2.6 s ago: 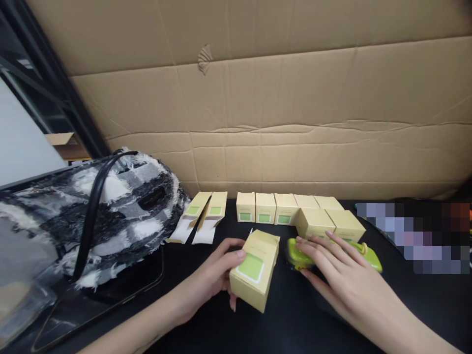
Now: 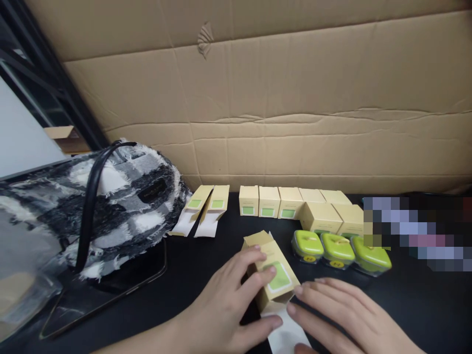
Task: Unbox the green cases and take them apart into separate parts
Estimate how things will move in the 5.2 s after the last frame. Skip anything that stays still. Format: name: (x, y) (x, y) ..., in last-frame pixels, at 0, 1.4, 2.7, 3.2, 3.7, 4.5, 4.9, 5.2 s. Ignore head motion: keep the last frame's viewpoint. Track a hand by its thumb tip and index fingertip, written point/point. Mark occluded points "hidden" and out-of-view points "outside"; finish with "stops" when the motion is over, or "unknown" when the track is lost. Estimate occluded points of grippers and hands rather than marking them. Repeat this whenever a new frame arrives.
cream carton with green label: (271, 273) (263, 288) (189, 218) (186, 206) stops
cream carton with green label: (249, 201) (249, 201) (249, 201) (249, 201) (256, 249) (270, 279) stops
left hand: (274, 321)/(277, 275) (260, 293)/(274, 286) (218, 233)/(218, 221) (209, 222)/(209, 218) (251, 272)/(238, 227) (274, 316)/(268, 267) (271, 308)/(265, 260) (270, 310)/(250, 258)

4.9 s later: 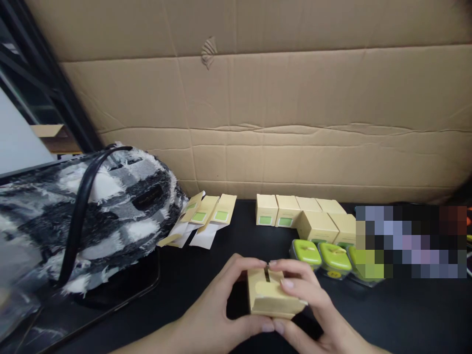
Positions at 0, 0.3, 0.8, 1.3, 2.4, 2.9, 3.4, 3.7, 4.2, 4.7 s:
cream carton with green label: (271, 293) (271, 292) (276, 293) (268, 295) (254, 269) (244, 247) (227, 251) (234, 325) (236, 342) (231, 331)
left hand: (271, 324)/(264, 271) (270, 326)/(250, 269) (268, 320)/(240, 274) (252, 300)/(253, 258) (244, 278)/(240, 253) (214, 243)/(215, 224) (225, 248)/(212, 225) (247, 292)/(249, 250) outside/(251, 335) (246, 353)/(255, 303)
right hand: (280, 321)/(281, 284) (275, 317)/(276, 253) (313, 274)/(301, 287) (285, 288)/(272, 256) (282, 264)/(263, 263) (287, 267)/(279, 234) (293, 270)/(272, 244) (277, 318)/(271, 258) outside/(253, 309) (285, 289)/(272, 270)

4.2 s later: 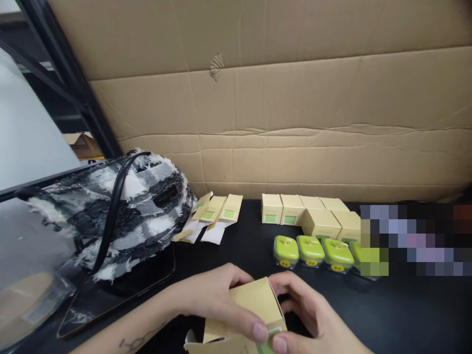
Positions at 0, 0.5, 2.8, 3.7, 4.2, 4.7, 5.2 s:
cream carton with green label: (247, 317) (243, 308) (275, 259) (272, 289) (223, 197) (215, 206) (214, 209)
left hand: (267, 351)/(260, 317) (256, 323)/(262, 291) (227, 227)/(264, 243) (253, 251)/(255, 247) (206, 218)/(209, 197) (207, 221)/(209, 209) (221, 229)/(219, 222)
right hand: (271, 345)/(260, 294) (290, 276)/(278, 261) (297, 264)/(308, 272) unknown

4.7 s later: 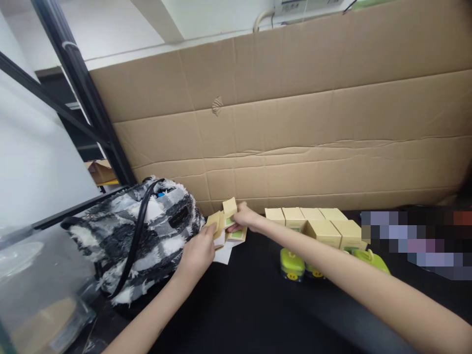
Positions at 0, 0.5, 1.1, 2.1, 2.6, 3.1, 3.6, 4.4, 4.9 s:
cream carton with green label: (274, 215) (274, 215) (272, 219) (304, 300) (310, 301) (311, 314) (317, 312) (298, 303) (294, 307)
left hand: (216, 237)/(217, 226) (230, 245)/(228, 238) (226, 228)/(219, 215) outside/(297, 293) outside/(294, 286) outside/(302, 306) outside/(283, 307) (273, 286)/(283, 289) (271, 278)/(298, 329)
right hand: (221, 217)/(223, 215) (237, 216)/(238, 210) (271, 216)/(268, 206) (314, 334)/(301, 293) (319, 353)/(300, 298) outside/(294, 291) (326, 327)/(316, 318) (317, 312)/(300, 290) (324, 320)/(292, 294)

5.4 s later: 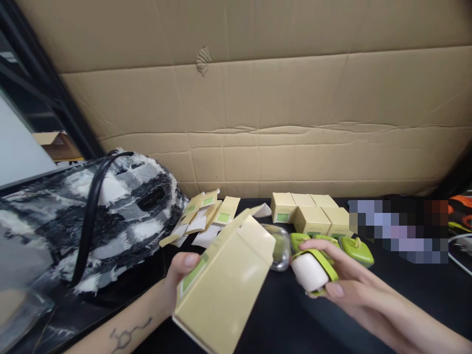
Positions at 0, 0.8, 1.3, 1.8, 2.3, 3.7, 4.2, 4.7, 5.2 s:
cream carton with green label: (225, 283) (254, 303) (247, 270) (259, 275) (257, 272) hidden (267, 286) (276, 289) (280, 296)
green case with yellow loop: (313, 270) (315, 287) (313, 288) (322, 320) (302, 304) (262, 240) (260, 238) stops
clear plastic case cover: (278, 248) (282, 288) (286, 323) (286, 323) (286, 323) (260, 252) hidden hidden hidden
left hand: (201, 254)/(235, 277) (232, 280)/(260, 302) (227, 255)/(259, 264) (242, 262)/(269, 270) (243, 259)/(271, 265) unknown
right hand: (324, 284)/(300, 247) (315, 307)/(295, 267) (310, 305)/(303, 264) (328, 340)/(305, 312) (300, 328)/(291, 296) (261, 253)/(256, 232) (303, 272)/(287, 262) (297, 327)/(288, 278) (301, 340)/(290, 282)

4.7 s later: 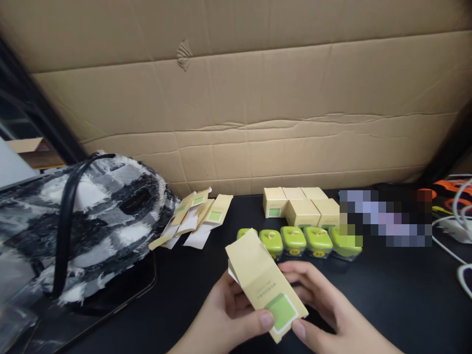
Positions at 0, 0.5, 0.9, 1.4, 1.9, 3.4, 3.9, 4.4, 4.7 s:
cream carton with green label: (265, 285) (270, 291) (266, 286) (268, 286) (264, 272) (275, 294) (225, 205) (206, 209) (202, 203)
left hand: (275, 316)/(267, 273) (273, 314)/(268, 273) (268, 302)/(268, 268) (270, 302)/(269, 271) (258, 279)/(260, 262) (274, 309)/(279, 283) (247, 280)/(248, 298) (253, 292)/(251, 303) (256, 297)/(252, 306)
right hand: (286, 322)/(278, 273) (290, 333)/(279, 277) (295, 330)/(279, 274) (288, 322)/(276, 273) (290, 322)/(277, 268) (294, 304)/(281, 290) (227, 194)/(226, 192) (208, 208)/(210, 204) (205, 201)/(207, 197)

